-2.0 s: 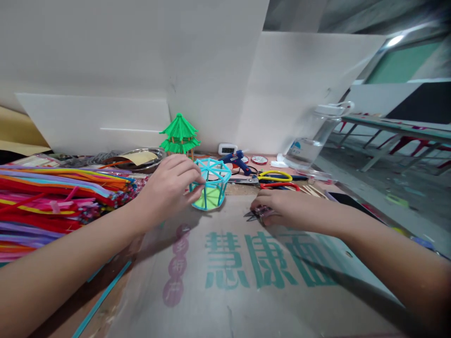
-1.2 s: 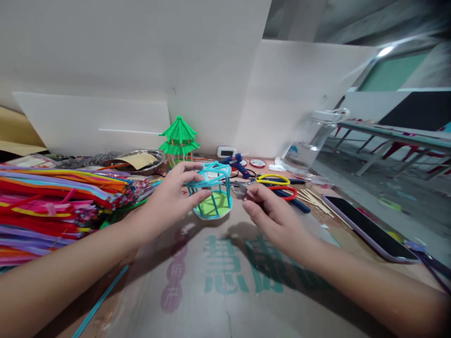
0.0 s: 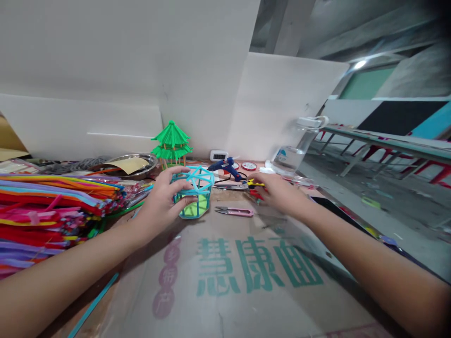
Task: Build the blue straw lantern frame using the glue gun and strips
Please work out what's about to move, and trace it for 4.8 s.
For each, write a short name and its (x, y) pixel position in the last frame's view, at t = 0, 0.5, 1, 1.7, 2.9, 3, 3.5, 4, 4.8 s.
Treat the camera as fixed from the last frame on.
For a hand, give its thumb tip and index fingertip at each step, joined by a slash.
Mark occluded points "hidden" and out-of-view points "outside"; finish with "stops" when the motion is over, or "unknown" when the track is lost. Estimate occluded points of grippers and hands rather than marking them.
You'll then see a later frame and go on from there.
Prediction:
blue straw lantern frame with green base: (195, 192) (195, 192) (198, 192) (198, 192) (196, 190) (196, 192) (197, 191) (205, 182) (209, 198)
large scissors with red and yellow handles: (247, 186) (249, 189) (249, 190) (249, 189) (256, 187) (257, 187) (269, 177) (242, 193) (239, 202)
left hand: (193, 195)/(191, 191) (199, 197)/(200, 190) (194, 195)/(195, 194) (194, 194)/(197, 189) (196, 197)/(192, 191) (197, 197)/(193, 193) (196, 191)/(195, 191) (190, 173)/(191, 176) (200, 191)/(205, 189)

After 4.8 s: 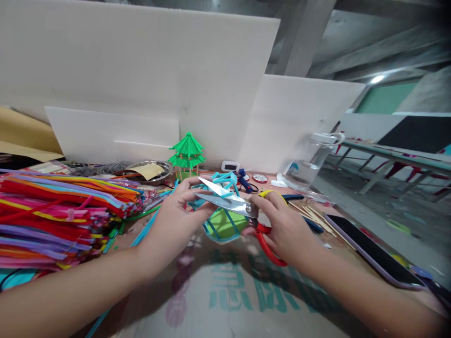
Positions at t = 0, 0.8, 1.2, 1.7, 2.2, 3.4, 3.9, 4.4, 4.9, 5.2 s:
blue straw lantern frame with green base: (223, 208) (222, 207) (215, 204) (214, 205) (208, 205) (215, 208) stops
large scissors with red and yellow handles: (254, 215) (259, 212) (267, 199) (262, 203) (260, 202) (270, 211) stops
short blue strip: (99, 322) (99, 322) (99, 322) (99, 322) (99, 322) (99, 322) (99, 322) (125, 274) (238, 226) (237, 215)
left hand: (218, 201)/(222, 200) (219, 197)/(219, 199) (212, 206)/(210, 205) (217, 207)/(212, 205) (214, 207)/(211, 205) (212, 210)/(207, 212) (179, 216)/(171, 219) (149, 238)/(144, 244) (227, 224)/(217, 237) (209, 199)/(206, 197)
right hand: (242, 226)/(244, 203) (250, 221)/(251, 203) (258, 204)/(259, 191) (262, 207)/(260, 194) (262, 208)/(259, 194) (226, 234)/(224, 229) (233, 225)/(229, 221) (245, 212)/(240, 211) (237, 231)/(231, 238) (246, 216)/(237, 214)

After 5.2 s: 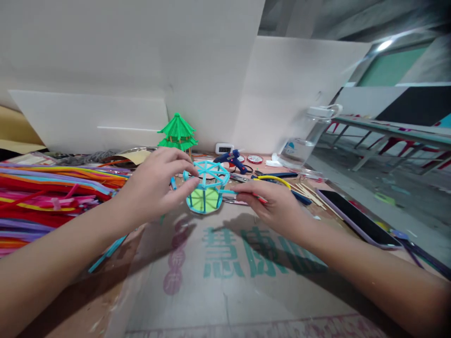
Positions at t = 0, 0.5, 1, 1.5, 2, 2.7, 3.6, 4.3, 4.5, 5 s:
dark blue glue gun: (233, 161) (233, 161) (233, 161) (233, 161) (229, 158) (265, 156) (251, 201) stops
short blue strip: (227, 192) (213, 190) (212, 205) (225, 221) stops
left hand: (198, 179)/(196, 177) (203, 191)/(202, 187) (201, 189)/(201, 187) (206, 192)/(203, 189) (208, 194)/(204, 190) (206, 189)/(206, 186) (201, 185)/(201, 185) stops
right hand: (238, 194)/(229, 193) (226, 192)/(226, 196) (223, 205)/(221, 207) (241, 173)/(251, 180) (232, 168)/(234, 162) (252, 165)/(249, 166) (239, 206)/(247, 207) stops

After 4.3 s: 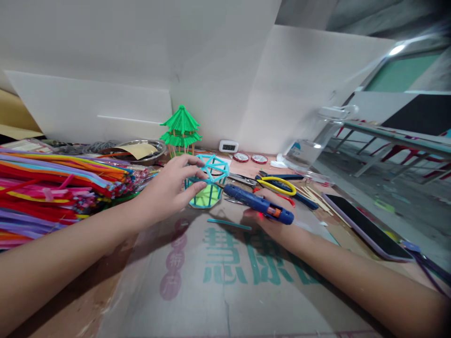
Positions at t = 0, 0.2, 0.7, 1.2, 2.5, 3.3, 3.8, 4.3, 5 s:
dark blue glue gun: (256, 203) (256, 203) (255, 204) (256, 203) (257, 202) (244, 153) (248, 151) (240, 162) (242, 174)
left hand: (204, 183)/(204, 183) (204, 183)/(204, 184) (205, 182)/(205, 184) (200, 183)/(204, 178) (199, 184)/(205, 178) (192, 182)/(201, 180) (191, 180)/(200, 179) (192, 181)/(201, 179) (201, 180)/(203, 181)
right hand: (244, 208)/(252, 209) (243, 209)/(250, 206) (242, 210)/(249, 208) (243, 209)/(253, 210) (243, 207)/(255, 210) (239, 161)/(243, 161) (240, 157)/(241, 157) (242, 174)/(245, 165) (233, 217)/(231, 221)

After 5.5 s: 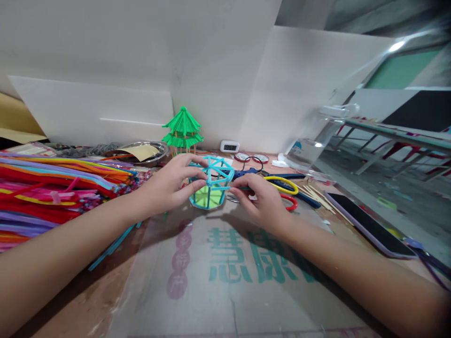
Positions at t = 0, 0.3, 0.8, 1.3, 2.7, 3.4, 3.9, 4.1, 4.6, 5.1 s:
short blue strip: (225, 189) (221, 186) (215, 185) (215, 183) (218, 182) (216, 183) (223, 185) stops
left hand: (204, 181)/(206, 185) (204, 182)/(205, 186) (205, 186)/(207, 185) (208, 186)/(207, 185) (204, 185)/(204, 185) (194, 164)/(193, 170) (195, 174)/(186, 193) (215, 229)/(216, 231) (206, 223)/(212, 230) (205, 222)/(215, 225)
right hand: (231, 189)/(231, 191) (228, 188)/(230, 191) (226, 187)/(228, 190) (226, 188)/(227, 191) (231, 181)/(220, 175) (225, 187)/(217, 178) (241, 186)/(237, 181) (237, 186)/(233, 183) (228, 195)/(230, 185) (228, 195)/(228, 185)

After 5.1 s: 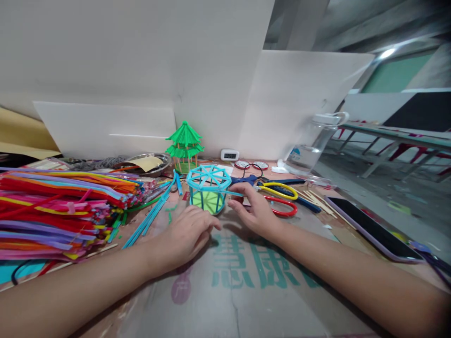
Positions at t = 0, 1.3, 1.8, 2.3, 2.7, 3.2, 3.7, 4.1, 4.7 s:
left hand: (207, 228)/(217, 232) (215, 229)/(205, 236) (216, 236)/(207, 242) (215, 227)/(211, 233) (214, 230)/(211, 232) (198, 213)/(204, 215) (197, 193)/(201, 187) (199, 196)/(204, 190) (202, 200)/(203, 195)
right hand: (228, 202)/(228, 192) (219, 231)/(214, 232) (221, 241)/(225, 251) (220, 235)/(216, 238) (221, 232)/(215, 235) (229, 214)/(224, 211) (228, 205)/(225, 193) (231, 202)/(225, 202) (229, 197)/(226, 199)

